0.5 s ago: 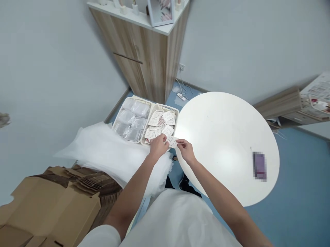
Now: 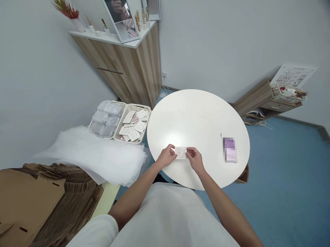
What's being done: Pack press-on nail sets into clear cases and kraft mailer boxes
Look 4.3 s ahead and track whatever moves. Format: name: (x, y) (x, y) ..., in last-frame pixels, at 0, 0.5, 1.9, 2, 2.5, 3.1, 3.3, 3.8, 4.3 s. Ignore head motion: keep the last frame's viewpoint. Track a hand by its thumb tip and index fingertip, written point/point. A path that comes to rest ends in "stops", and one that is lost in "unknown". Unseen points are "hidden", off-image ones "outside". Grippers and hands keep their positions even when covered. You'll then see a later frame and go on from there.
white press-on nail card: (180, 153) (194, 159) (195, 158) (195, 158) (188, 156) (160, 142) (158, 140) (158, 139) (157, 136)
left hand: (176, 155)/(175, 150) (188, 159)/(186, 155) (189, 165)/(191, 150) (189, 165)/(191, 150) (182, 163)/(182, 149) (156, 147)/(157, 137) (154, 145)/(156, 137) (154, 144)/(156, 136) (154, 143)/(154, 135)
right hand: (186, 153)/(186, 149) (202, 161)/(198, 157) (199, 167)/(199, 152) (199, 167)/(200, 152) (193, 163)/(191, 150) (165, 147)/(165, 138) (163, 145)/(164, 136) (163, 145)/(164, 136) (159, 143)/(164, 135)

